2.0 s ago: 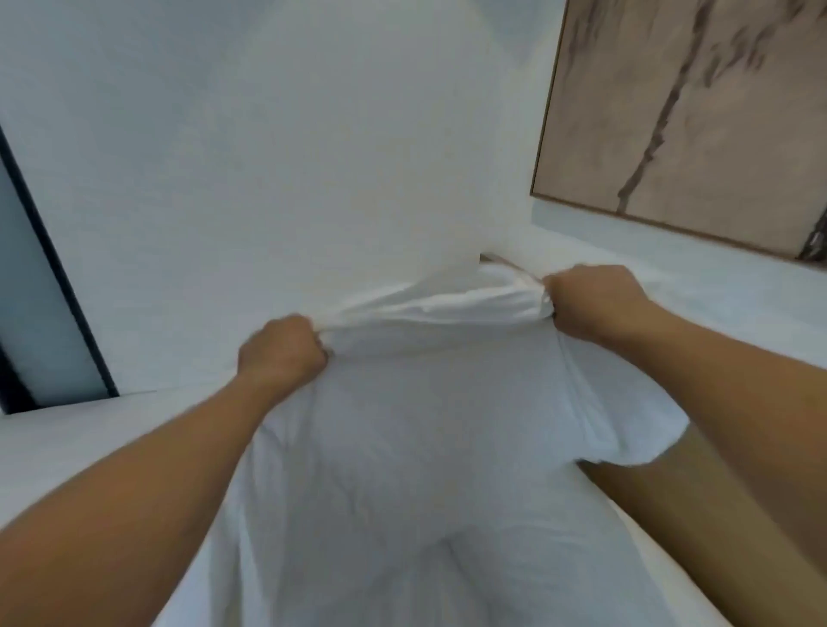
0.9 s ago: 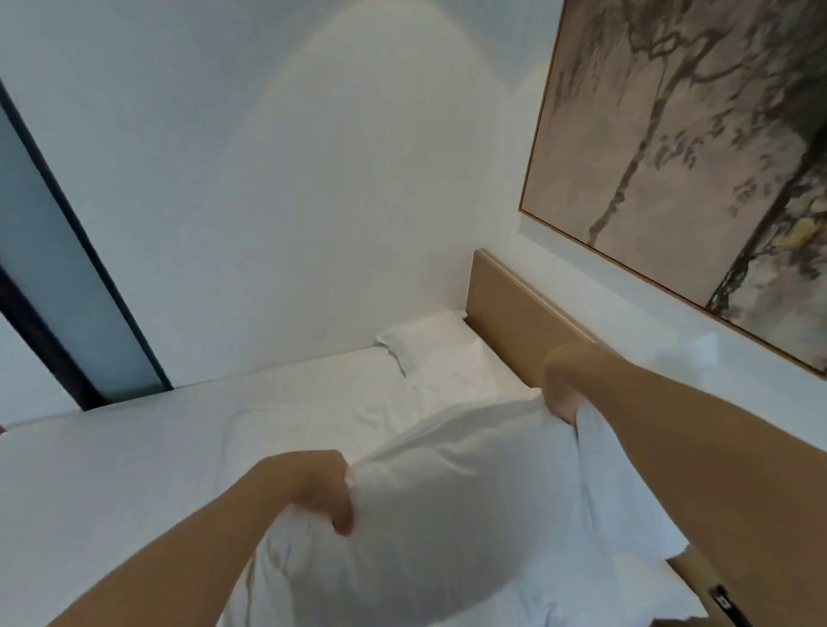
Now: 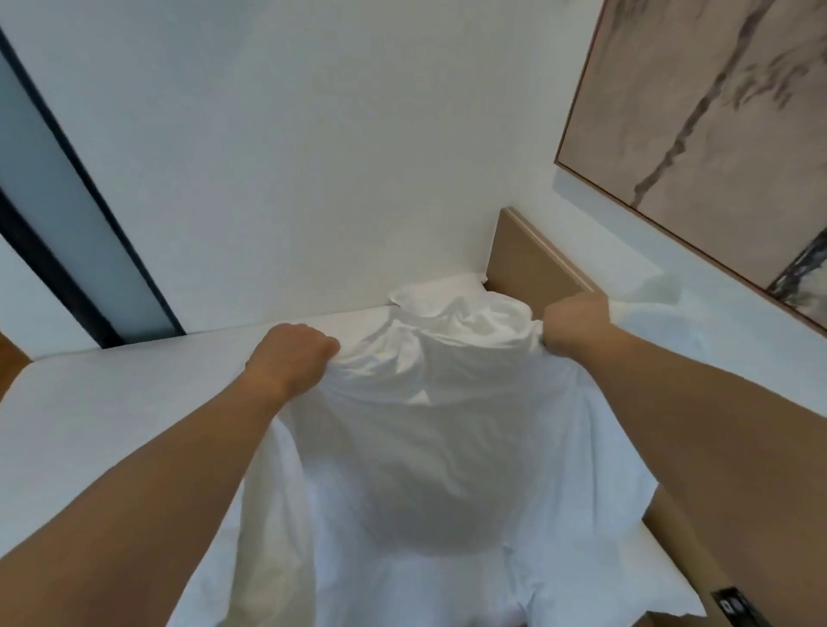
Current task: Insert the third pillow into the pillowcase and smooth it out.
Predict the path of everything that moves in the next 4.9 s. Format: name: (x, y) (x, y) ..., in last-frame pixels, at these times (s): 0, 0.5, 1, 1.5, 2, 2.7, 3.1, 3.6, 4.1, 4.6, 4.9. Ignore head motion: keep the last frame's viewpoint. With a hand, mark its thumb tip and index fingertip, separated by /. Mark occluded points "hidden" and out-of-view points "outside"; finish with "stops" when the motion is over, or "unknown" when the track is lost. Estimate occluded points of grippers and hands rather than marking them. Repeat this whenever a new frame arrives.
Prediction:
white duvet: (433, 459) (431, 383) (425, 403) (404, 408) (398, 427) (347, 440) (334, 435) (397, 441) (457, 430) (471, 419) (459, 428)
left hand: (306, 352)/(315, 358) (345, 321)/(346, 318) (392, 399)/(383, 387) (389, 402)/(382, 395) (390, 413)/(386, 399) (288, 434)/(289, 414) (307, 435)/(295, 420) (324, 427)/(317, 421) (452, 367)/(452, 347) (499, 386)/(510, 385) (470, 399)/(465, 390)
right hand: (552, 332)/(557, 333) (496, 313)/(495, 295) (433, 402)/(437, 383) (423, 397)/(429, 389) (425, 403)/(431, 392) (336, 425)/(329, 404) (330, 429)/(338, 411) (444, 396)/(464, 374) (502, 417)/(508, 413) (492, 436)/(505, 427) (491, 434)/(507, 425)

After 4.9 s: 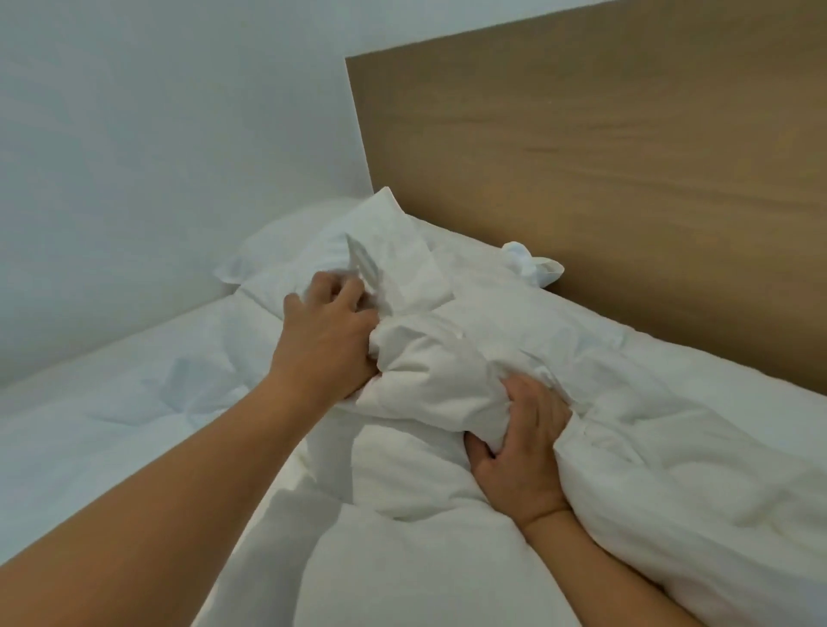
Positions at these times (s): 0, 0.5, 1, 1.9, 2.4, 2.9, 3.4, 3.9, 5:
white duvet: (375, 446) (328, 338) (399, 370) (399, 376) (426, 367) (413, 376) (371, 457) (318, 577) (411, 618)
left hand: (377, 353)/(358, 338) (230, 64)/(240, 4) (405, 259)/(374, 226) (393, 262)/(415, 244) (401, 217)/(362, 180) (446, 207)/(417, 180) (467, 474)/(439, 414) outside/(413, 548) outside
right hand: (468, 423)/(501, 378) (379, 246)/(432, 242) (449, 335)/(485, 337) (437, 319)/(461, 337) (479, 289)/(499, 303) (468, 303)/(492, 320) (460, 316)/(491, 317) (618, 463)/(621, 459) outside

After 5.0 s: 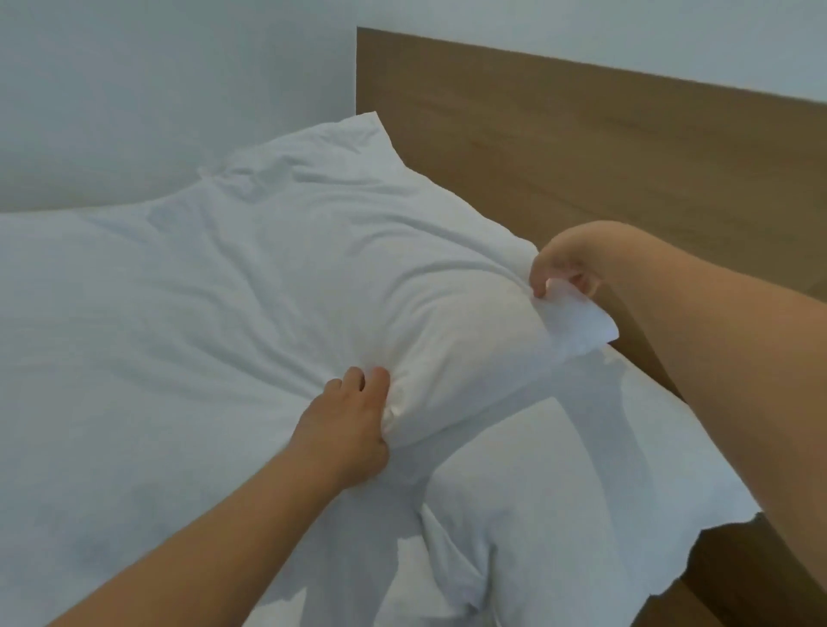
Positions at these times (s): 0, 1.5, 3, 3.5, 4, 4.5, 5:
white duvet: (297, 330) outside outside outside outside outside outside
left hand: (376, 429)/(380, 387) outside outside outside outside outside outside
right hand: (535, 291)/(549, 285) (75, 488)/(112, 452) outside outside outside outside outside

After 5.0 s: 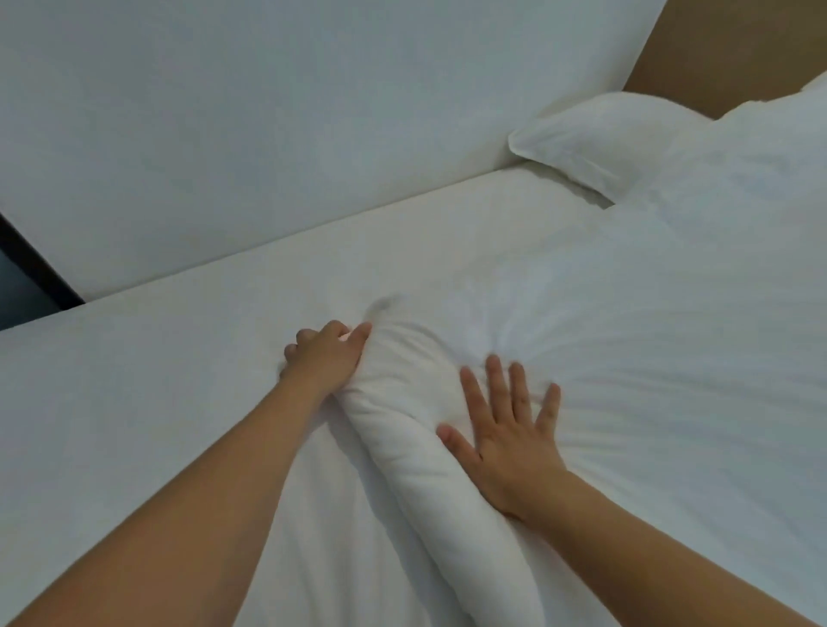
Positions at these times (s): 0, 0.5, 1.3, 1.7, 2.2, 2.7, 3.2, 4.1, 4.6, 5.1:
white duvet: (620, 388) (622, 372) (734, 423) hidden outside hidden hidden (769, 377) (723, 396) (747, 371)
left hand: (370, 326)/(347, 339) (358, 308)/(342, 313) (418, 371)/(432, 362) (295, 178)/(352, 209) unknown
right hand: (446, 420)/(471, 361) (445, 417)/(468, 364) (497, 498)/(496, 465) unknown

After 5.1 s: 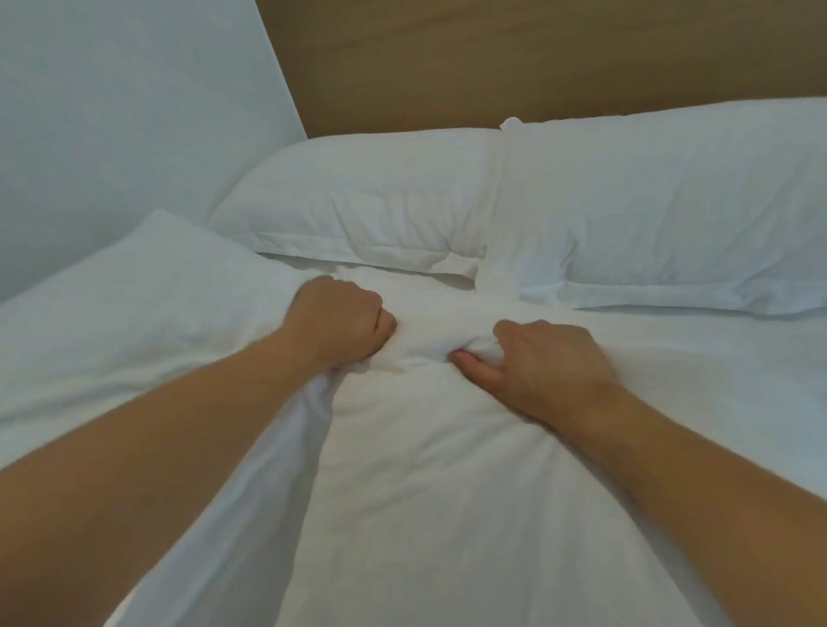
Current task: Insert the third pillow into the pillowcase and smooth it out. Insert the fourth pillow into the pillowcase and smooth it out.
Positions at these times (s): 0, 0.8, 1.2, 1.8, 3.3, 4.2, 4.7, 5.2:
white duvet: (401, 440) (334, 446) (292, 474) (310, 499) (293, 488) (363, 478) (360, 484) (358, 463)
left hand: (389, 303)/(363, 317) (260, 337)/(247, 285) (94, 352)/(82, 325) (152, 407)/(144, 402) (102, 470)/(66, 460) outside unknown
right hand: (453, 353)/(502, 345) (495, 360)/(535, 371) (134, 311)/(134, 269) (211, 389)/(206, 347) (196, 354)/(203, 357) (794, 381)/(775, 370) (708, 341)/(673, 363) (736, 401)/(723, 395)

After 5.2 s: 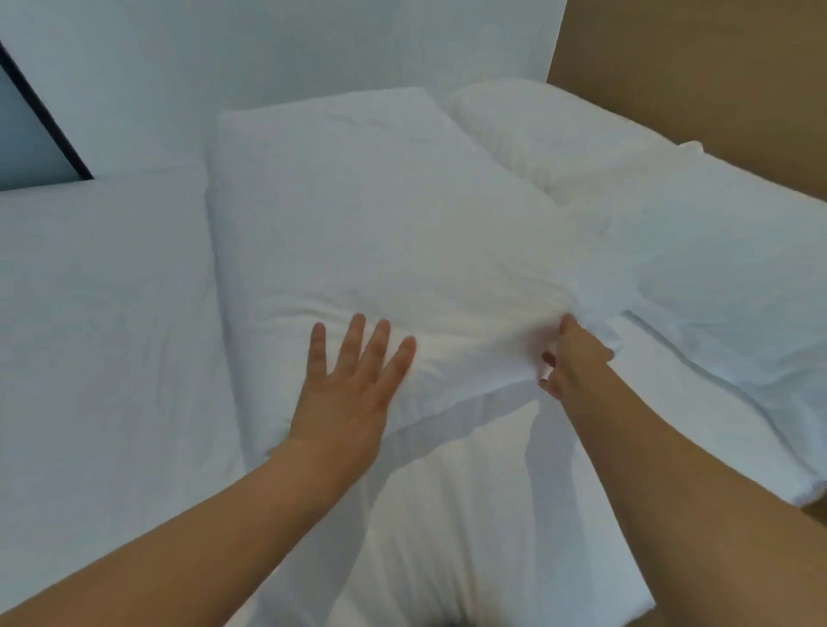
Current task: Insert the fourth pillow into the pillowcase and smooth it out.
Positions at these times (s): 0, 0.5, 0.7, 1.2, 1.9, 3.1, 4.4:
white pillow: (737, 271) (737, 271) (737, 271) (737, 271) (737, 271) (787, 320) outside
left hand: (373, 391)/(414, 328) (269, 444)/(299, 366) (282, 464)/(317, 378) (332, 330)/(312, 293) (375, 328)/(338, 208) (668, 299)/(713, 255) unknown
right hand: (559, 315)/(577, 337) (417, 346)/(442, 307) (430, 329)/(449, 302) (423, 302)/(439, 266) (650, 344)/(678, 230) (765, 386)/(817, 330) unknown

